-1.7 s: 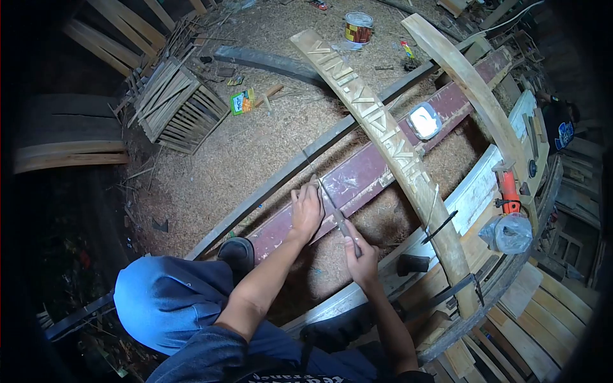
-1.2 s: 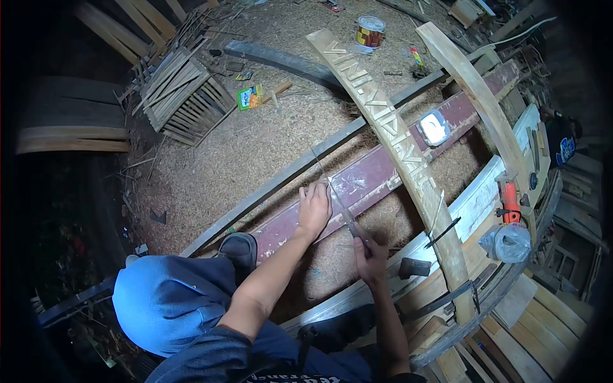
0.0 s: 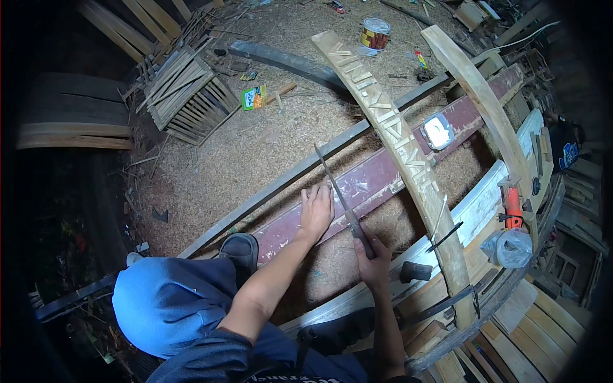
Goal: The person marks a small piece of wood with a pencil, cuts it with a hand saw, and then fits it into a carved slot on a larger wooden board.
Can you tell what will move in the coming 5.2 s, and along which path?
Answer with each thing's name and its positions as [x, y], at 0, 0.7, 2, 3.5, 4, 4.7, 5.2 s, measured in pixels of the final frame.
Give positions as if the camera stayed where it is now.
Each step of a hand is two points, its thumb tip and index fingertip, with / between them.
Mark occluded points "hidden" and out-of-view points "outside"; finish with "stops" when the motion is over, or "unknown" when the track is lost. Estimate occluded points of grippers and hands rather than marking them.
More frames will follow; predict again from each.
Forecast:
hand saw with wooden handle: [344, 202] [344, 191] [416, 90] [413, 154] [388, 178] [388, 146] [351, 187]
small pale wood strip: hidden hidden [366, 251] [368, 265] [357, 262] [333, 188] [328, 194]
left hand: [330, 192]/[328, 181] [323, 179]/[323, 172] [375, 269]/[383, 248] [385, 280]/[394, 247] [377, 271]/[385, 240] [346, 193]/[339, 174] [332, 191]/[327, 185]
right hand: [357, 239]/[363, 222] [363, 235]/[368, 219] [404, 273]/[430, 233] [436, 262]/[425, 232] [443, 265]/[411, 222] [388, 225]/[427, 185] [355, 228]/[365, 212]

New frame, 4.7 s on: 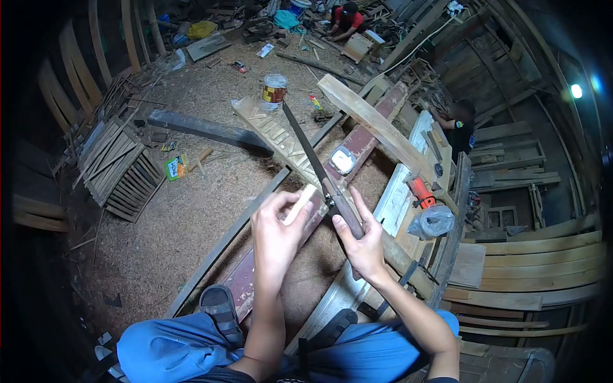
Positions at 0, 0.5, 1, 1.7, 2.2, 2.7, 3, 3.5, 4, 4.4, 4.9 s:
hand saw with wooden handle: [321, 174] [292, 218] [287, 226] [284, 225] [286, 226] [288, 227] [283, 222] [296, 232] [287, 224] stops
small pale wood strip: [299, 205] [274, 231] hidden hidden hidden hidden hidden hidden hidden hidden hidden
left hand: [308, 204]/[299, 196] [277, 227]/[272, 224] [277, 223]/[271, 223] stops
right hand: [335, 215]/[348, 189] [306, 246]/[309, 233] [302, 252]/[304, 240] [299, 255]/[302, 240] [300, 257]/[302, 240] [302, 256]/[304, 241] [296, 252]/[299, 237] [309, 258]/[311, 241] [301, 253]/[303, 238] stops

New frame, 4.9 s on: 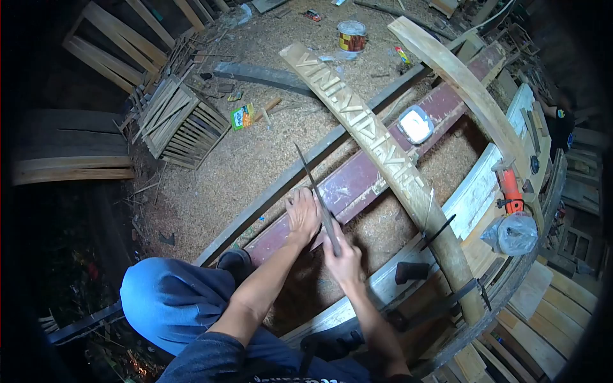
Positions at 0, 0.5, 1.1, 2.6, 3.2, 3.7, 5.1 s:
hand saw with wooden handle: [319, 199] [325, 198] [322, 199] [326, 210] [320, 199] stops

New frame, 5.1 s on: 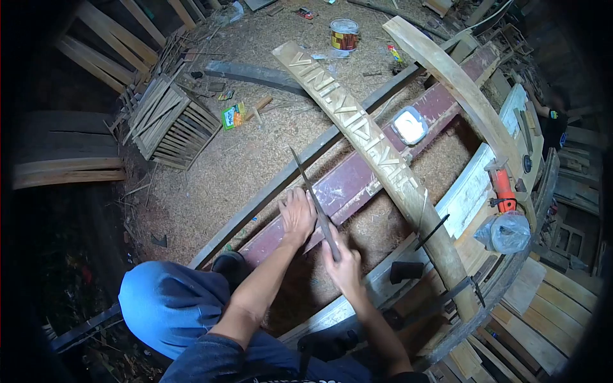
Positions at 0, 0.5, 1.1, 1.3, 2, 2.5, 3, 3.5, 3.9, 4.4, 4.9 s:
hand saw with wooden handle: [316, 203] [312, 192] [312, 195] [319, 208] [319, 211] [322, 215] [340, 212] [332, 164] hidden [470, 166] [519, 94]
small pale wood strip: hidden hidden hidden hidden hidden hidden [309, 201] [273, 198] [124, 222] [222, 333] [349, 382]
left hand: [309, 193]/[303, 195] [309, 194]/[303, 194] [310, 193]/[303, 195] [310, 190]/[303, 193] [309, 191]/[302, 194] [309, 192]/[303, 194] [314, 199]/[307, 191] [303, 185]/[300, 177] [383, 361]/outside outside outside/[374, 381]
right hand: [325, 240]/[331, 220] [321, 233]/[327, 213] [320, 235]/[329, 216] [324, 243]/[332, 223] [327, 251]/[334, 232] [330, 250]/[337, 233] [344, 247]/[353, 229] [331, 214]/[337, 188] [460, 375]/[513, 338] outside/[411, 361] outside/[409, 373]

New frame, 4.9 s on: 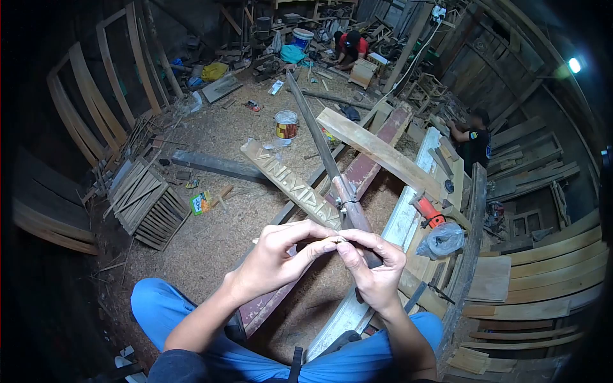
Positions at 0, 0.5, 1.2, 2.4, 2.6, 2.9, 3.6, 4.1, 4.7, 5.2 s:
hand saw with wooden handle: [331, 169] [330, 176] [327, 178] [290, 238] [290, 251] [287, 251] [289, 251] [286, 251] [289, 256] [293, 260]
small pale wood strip: [328, 237] [332, 235] [318, 241] [281, 248] [282, 250] [280, 250] hidden hidden hidden [271, 262]
left hand: [328, 243]/[333, 232] [331, 233]/[333, 232] [321, 223]/[325, 228] [282, 248]/[278, 240] [283, 253]/[279, 247] [283, 253]/[280, 250] stops
right hand: [340, 245]/[342, 230] [346, 232]/[340, 224] [335, 231]/[333, 217] [299, 264]/[303, 249] [301, 277]/[305, 261] [301, 280]/[303, 264] [297, 277]/[302, 264] [291, 277]/[297, 264] [296, 282]/[300, 269] [304, 285]/[308, 272]

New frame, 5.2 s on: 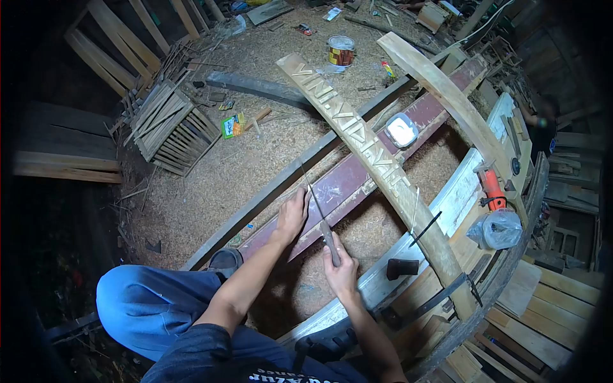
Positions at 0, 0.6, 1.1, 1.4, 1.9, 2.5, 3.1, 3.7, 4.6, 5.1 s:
hand saw with wooden handle: [319, 211] [310, 201] [310, 200] [310, 202] [308, 200] [314, 210] [310, 198] [309, 194] [313, 210] [312, 200]
small pale wood strip: [292, 206] [299, 192] [287, 213] [288, 209] [291, 212] [291, 211] [292, 212] [292, 212] [292, 213] [298, 197]
right hand: [326, 247]/[335, 230] [319, 234]/[326, 216] [317, 232]/[323, 216] [316, 232]/[323, 216] [312, 232]/[321, 215] [319, 244]/[326, 228] [315, 226]/[322, 211] [314, 225]/[320, 209] [317, 242]/[325, 227] [319, 238]/[328, 223]

